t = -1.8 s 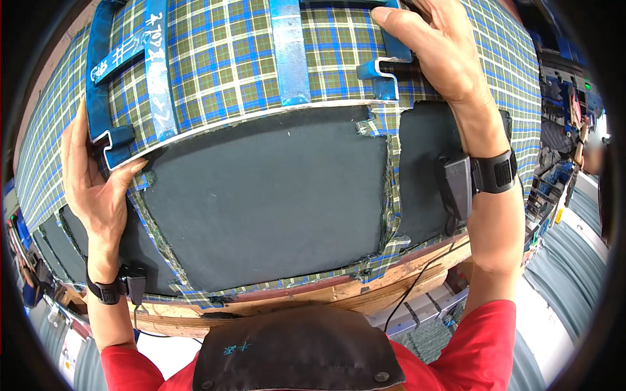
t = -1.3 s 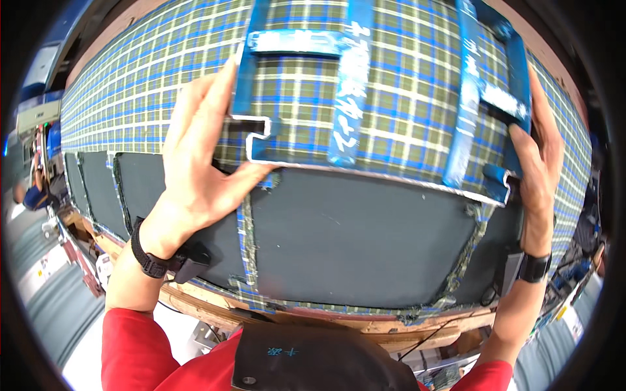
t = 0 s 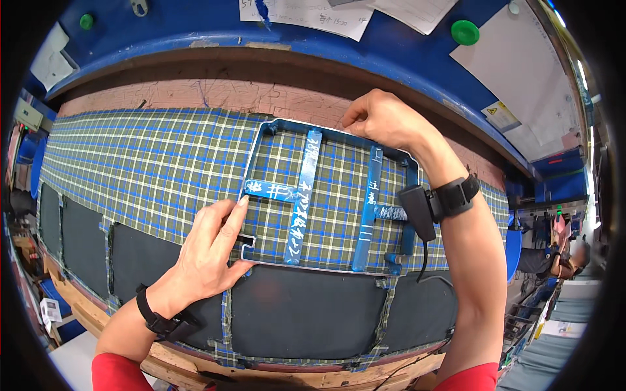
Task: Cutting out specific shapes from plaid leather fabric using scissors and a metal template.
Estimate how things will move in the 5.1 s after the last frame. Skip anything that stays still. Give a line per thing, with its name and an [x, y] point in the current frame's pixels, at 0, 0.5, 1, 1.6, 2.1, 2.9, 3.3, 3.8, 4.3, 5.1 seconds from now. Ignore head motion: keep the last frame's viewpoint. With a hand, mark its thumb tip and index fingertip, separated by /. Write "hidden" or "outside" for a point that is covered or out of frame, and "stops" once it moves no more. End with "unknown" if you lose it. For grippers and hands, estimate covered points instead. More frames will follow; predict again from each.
left hand: [245, 260]/[249, 199] [244, 260]/[248, 199] [243, 259]/[246, 199] [251, 263]/[253, 201] [248, 260]/[250, 199] [248, 255]/[266, 239] [247, 254]/[258, 250] [249, 254]/[258, 249] [240, 252]/[254, 246] [228, 240]/[231, 237]
right hand: [351, 130]/[352, 124] [372, 138]/[368, 137] [370, 139]/[370, 140] [345, 122]/[361, 140] [331, 123]/[359, 145] [339, 159]/[347, 139] [340, 158]/[346, 135] [341, 156]/[349, 138] [334, 157]/[342, 142] [464, 189]/[476, 177]

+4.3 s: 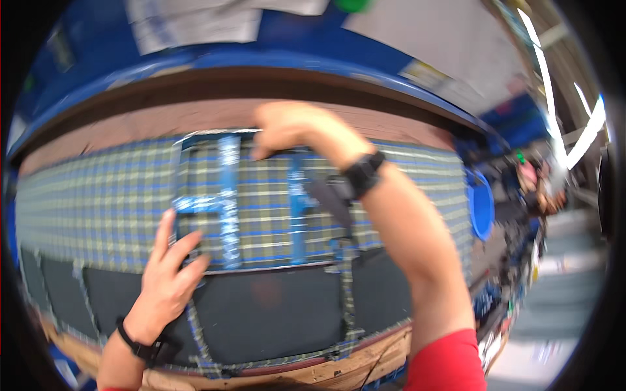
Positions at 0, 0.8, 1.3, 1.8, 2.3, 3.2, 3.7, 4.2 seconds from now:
left hand: [192, 272]/[199, 263] [178, 264]/[179, 260] [173, 258]/[176, 257] [172, 259]/[175, 258] [169, 255]/[173, 253] [182, 242]/[187, 236] [195, 241]/[198, 235] [201, 240]/[201, 230]
right hand: [254, 159]/[262, 142] [400, 156]/[413, 141] [413, 161]/[426, 149] [409, 161]/[416, 144] [488, 213]/[493, 201] [497, 355]/[508, 345] unknown

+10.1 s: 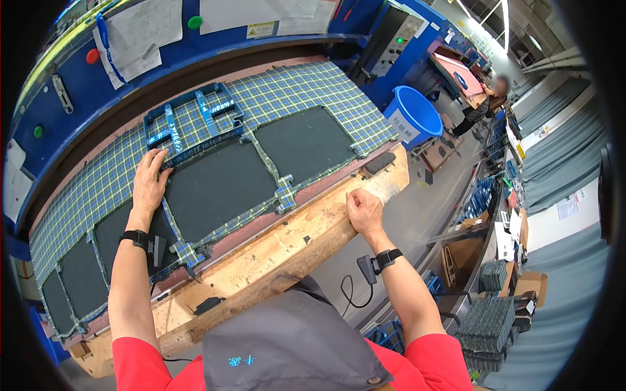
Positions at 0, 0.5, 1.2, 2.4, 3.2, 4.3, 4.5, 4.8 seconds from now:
right hand: [350, 196]/[353, 201] [349, 195]/[352, 200] [349, 195]/[351, 199] [354, 196]/[371, 173] [347, 199]/[356, 178] [362, 194]/[364, 179] stops

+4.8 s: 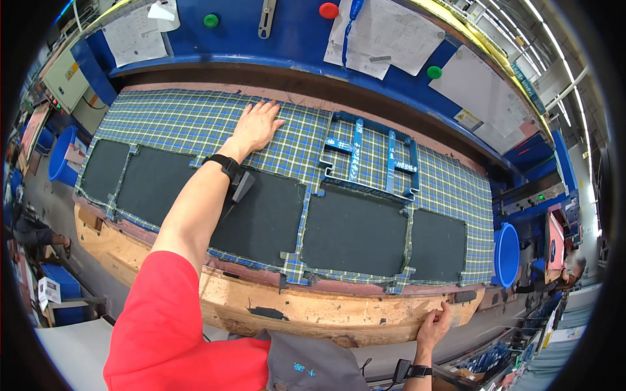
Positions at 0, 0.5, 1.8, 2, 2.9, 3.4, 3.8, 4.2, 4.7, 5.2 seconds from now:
blue metal cutting template: [373, 155] [373, 155] [373, 155] [373, 155] [373, 155] [373, 155] [354, 151] [344, 146] [371, 150] [373, 146]
left hand: [281, 122]/[277, 105] [269, 116]/[267, 99] [436, 175]/[430, 156] [439, 172]/[436, 156] [471, 194]/[470, 175] [473, 199]/[480, 184] [339, 160]/[332, 152] [325, 156]/[319, 150] [348, 156]/[343, 149] [341, 162]/[333, 152]
right hand: [436, 312]/[444, 302] [430, 310]/[437, 302] [477, 296]/[478, 293] [474, 294]/[473, 292] [473, 297]/[473, 295] [476, 294]/[473, 292] [475, 291]/[474, 288] [475, 287]/[473, 287] [487, 295]/[488, 298] [426, 312]/[439, 304]

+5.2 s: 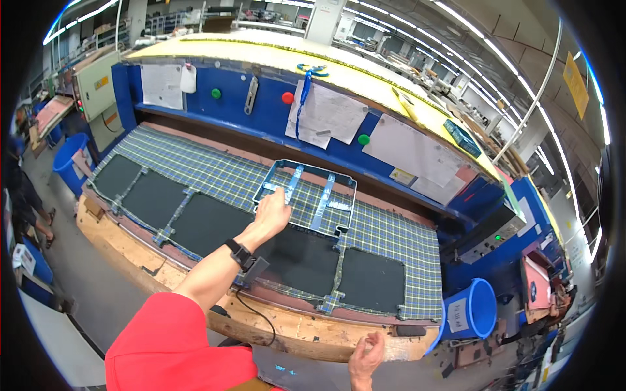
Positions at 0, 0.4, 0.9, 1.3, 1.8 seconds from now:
blue metal cutting template: [308, 195] [243, 101] [224, 45] [237, 51] [231, 50]
left hand: [284, 206]/[280, 200] [219, 121]/[210, 114] [200, 56]/[194, 55] [211, 46]/[210, 46] [208, 32]/[206, 25]
right hand: [366, 341]/[378, 334] [338, 343]/[346, 334] [347, 339]/[354, 331] [348, 350]/[354, 343] [350, 334]/[356, 327]

